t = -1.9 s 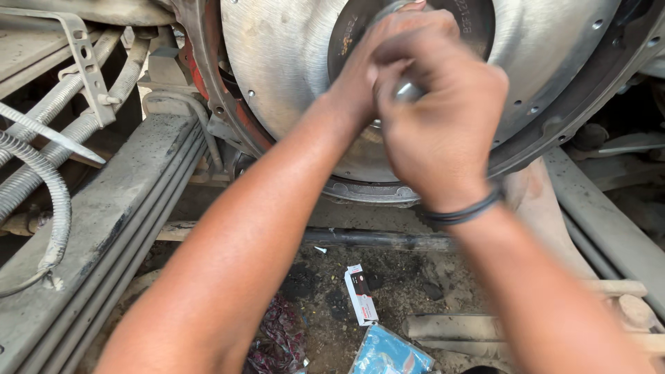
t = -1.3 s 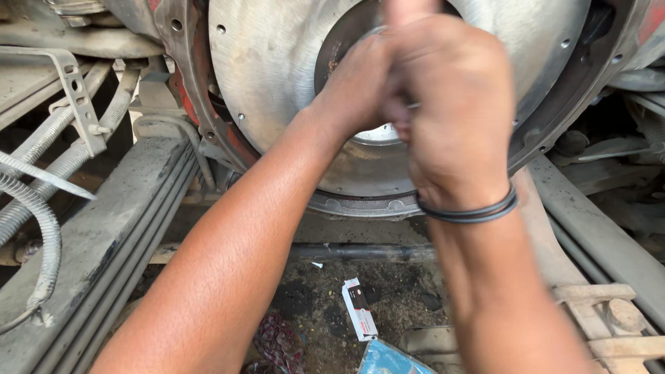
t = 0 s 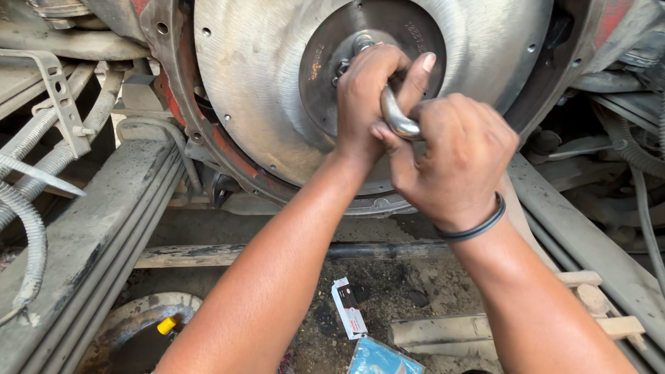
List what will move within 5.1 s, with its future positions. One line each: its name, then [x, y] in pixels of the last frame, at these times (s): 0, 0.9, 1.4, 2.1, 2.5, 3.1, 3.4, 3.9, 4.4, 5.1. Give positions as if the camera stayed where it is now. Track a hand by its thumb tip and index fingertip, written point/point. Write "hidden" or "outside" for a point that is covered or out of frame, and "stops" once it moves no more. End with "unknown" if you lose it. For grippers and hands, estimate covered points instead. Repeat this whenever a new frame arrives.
chrome L-shaped socket wrench: [389, 102] [394, 91] [412, 114] [376, 125] [391, 136] [398, 146] [413, 139] [387, 124] [404, 139] [412, 133]
left hand: [428, 59]/[402, 76] [424, 86]/[410, 80] [411, 128]/[405, 107] [385, 79]/[372, 56] [403, 100]/[388, 76] [424, 120]/[416, 97] [431, 117]/[423, 105] [433, 126]/[431, 115] [426, 105]/[418, 110] [420, 110]/[418, 101]
right hand: [379, 123]/[428, 134] [353, 164]/[401, 150] [460, 87]/[405, 130] [360, 147]/[384, 122] [377, 172]/[391, 146] [357, 189]/[373, 153] [449, 137]/[445, 105] [370, 141]/[361, 116] [420, 155]/[453, 89] [447, 106]/[444, 98]

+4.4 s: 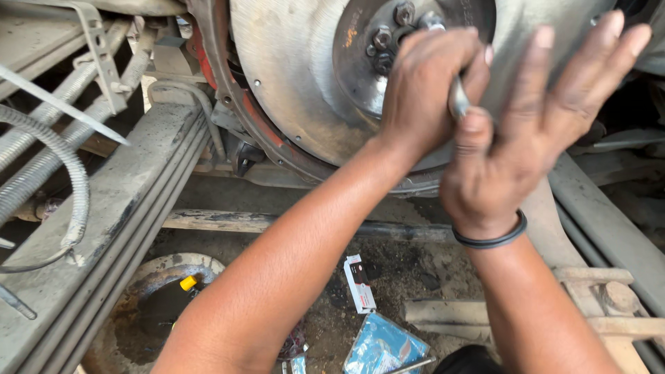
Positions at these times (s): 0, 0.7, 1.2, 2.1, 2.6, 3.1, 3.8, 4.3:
chrome L-shaped socket wrench: [457, 93] [466, 87] [471, 91] [472, 81] [471, 103] [447, 68] [464, 75] [472, 62]
left hand: [487, 56]/[475, 62] [474, 64]/[474, 53] [487, 44]/[485, 42] [470, 68]/[469, 53] [481, 63]/[501, 39] [463, 32]/[463, 16] [476, 39]/[483, 19] [471, 56]/[484, 34]
right hand: [478, 110]/[532, 33] [522, 53]/[519, 44] [440, 134]/[474, 78] [459, 135]/[473, 98] [492, 120]/[489, 73] [493, 92]/[520, 46] [499, 101]/[482, 59] [462, 131]/[454, 81]

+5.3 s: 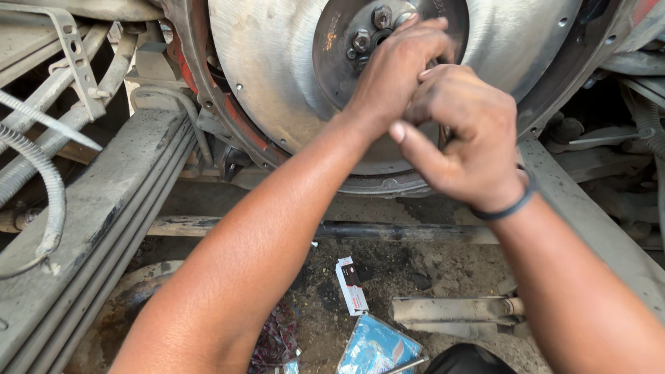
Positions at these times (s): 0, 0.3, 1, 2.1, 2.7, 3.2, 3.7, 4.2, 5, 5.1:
chrome L-shaped socket wrench: [431, 83] [432, 83] [417, 119] [417, 108] [448, 112] [388, 146] [377, 155] [371, 155] [361, 154] [359, 154]
left hand: [442, 62]/[439, 61] [461, 81]/[431, 80] [439, 91]/[430, 58] [457, 62]/[434, 60] [475, 78]/[459, 62] [407, 123]/[386, 103] [390, 132]/[384, 106] [393, 114]/[379, 88] [379, 116]/[372, 98] [373, 117]/[372, 101]
right hand: [394, 127]/[417, 128] [462, 93]/[436, 127] [385, 162]/[400, 119] [391, 112]/[392, 101] [413, 98]/[442, 91] [370, 184]/[382, 184] [417, 119]/[413, 102] [325, 170]/[312, 142] [395, 163]/[391, 145] [379, 186]/[387, 166]

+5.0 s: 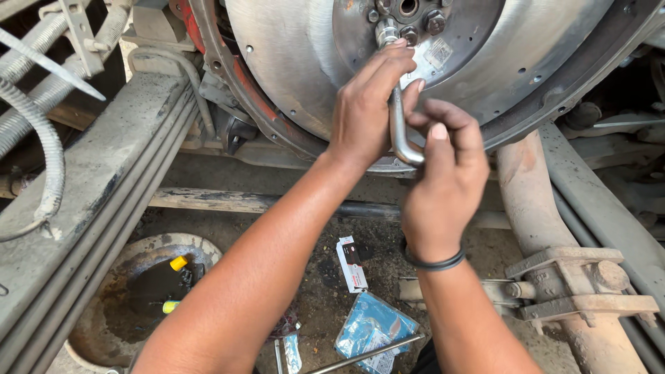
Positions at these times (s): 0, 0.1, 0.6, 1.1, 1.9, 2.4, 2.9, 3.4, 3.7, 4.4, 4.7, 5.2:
chrome L-shaped socket wrench: [397, 114] [395, 114] [391, 114] [385, 117] [401, 95] [428, 92] [464, 55] [468, 32] [458, 65] [473, 50] [475, 68] [481, 65]
left hand: [416, 78]/[412, 58] [410, 79]/[411, 62] [400, 74]/[407, 61] [406, 85]/[398, 66] [391, 123]/[392, 106] [458, 129]/[429, 147] [446, 102]/[449, 86] [492, 105]/[512, 44] [482, 108]/[429, 114] [505, 97]/[491, 57] [525, 113]/[474, 93] [449, 97]/[444, 68]
right hand: [437, 122]/[434, 104] [418, 144]/[427, 126] [366, 177]/[404, 140] [424, 127]/[412, 138] [411, 122]/[387, 113] [439, 119]/[414, 108] [509, 101]/[470, 68] [572, 110]/[451, 68] [589, 117]/[454, 74] [572, 115]/[463, 66] [587, 109]/[463, 75] [583, 115]/[474, 58]

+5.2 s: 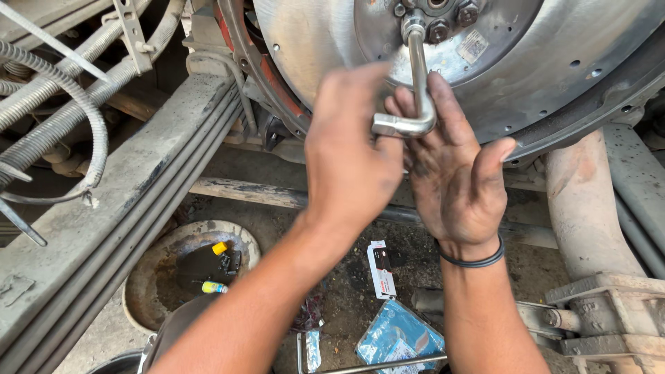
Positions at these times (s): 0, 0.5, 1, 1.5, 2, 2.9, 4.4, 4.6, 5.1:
chrome L-shaped socket wrench: [421, 88] [401, 82] [404, 88] [409, 79] [417, 75] [399, 86] [404, 79] [404, 70] [389, 88]
left hand: [393, 119]/[384, 92] [440, 152]/[425, 116] [374, 117]/[378, 94] [418, 107]/[390, 66] [453, 60]/[442, 64] [417, 82]/[436, 88] [351, 67]/[386, 73] [382, 63]/[408, 85] [446, 35]/[423, 85]
right hand: [516, 141]/[428, 80] [536, 141]/[411, 89] [496, 141]/[415, 88] [513, 148]/[422, 84] [473, 127]/[422, 103] [453, 145]/[449, 120] [370, 172]/[384, 136] [358, 170]/[379, 139] [346, 103]/[382, 69]

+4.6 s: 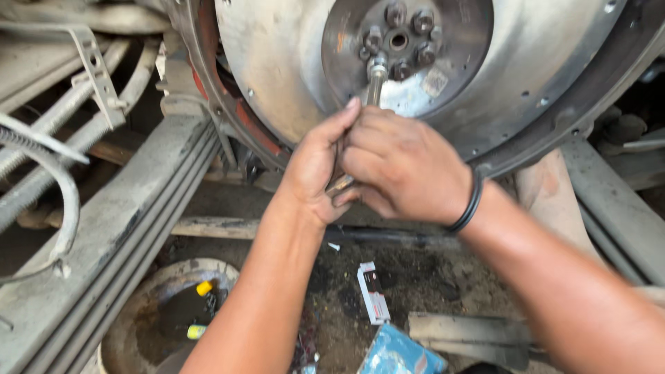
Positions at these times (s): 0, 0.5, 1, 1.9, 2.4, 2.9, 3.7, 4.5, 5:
chrome L-shaped socket wrench: [371, 104] [359, 121] [373, 99] [382, 126] [429, 121] [405, 129] [391, 112] [390, 117] [398, 139]
left hand: [351, 99]/[377, 115] [402, 73]/[389, 115] [373, 72]/[382, 93] [374, 107]/[380, 104] [411, 112]/[421, 76] [395, 117]/[418, 92] [415, 113]/[408, 103] [407, 109]/[404, 108] [412, 115]/[405, 114]
right hand: [341, 197]/[356, 167] [323, 140]/[351, 107] [318, 163]/[340, 132] [383, 145]/[392, 127] [465, 100]/[464, 80] [402, 172]/[406, 138] [417, 96]/[401, 127] [409, 141]/[418, 146] [411, 151]/[410, 153]

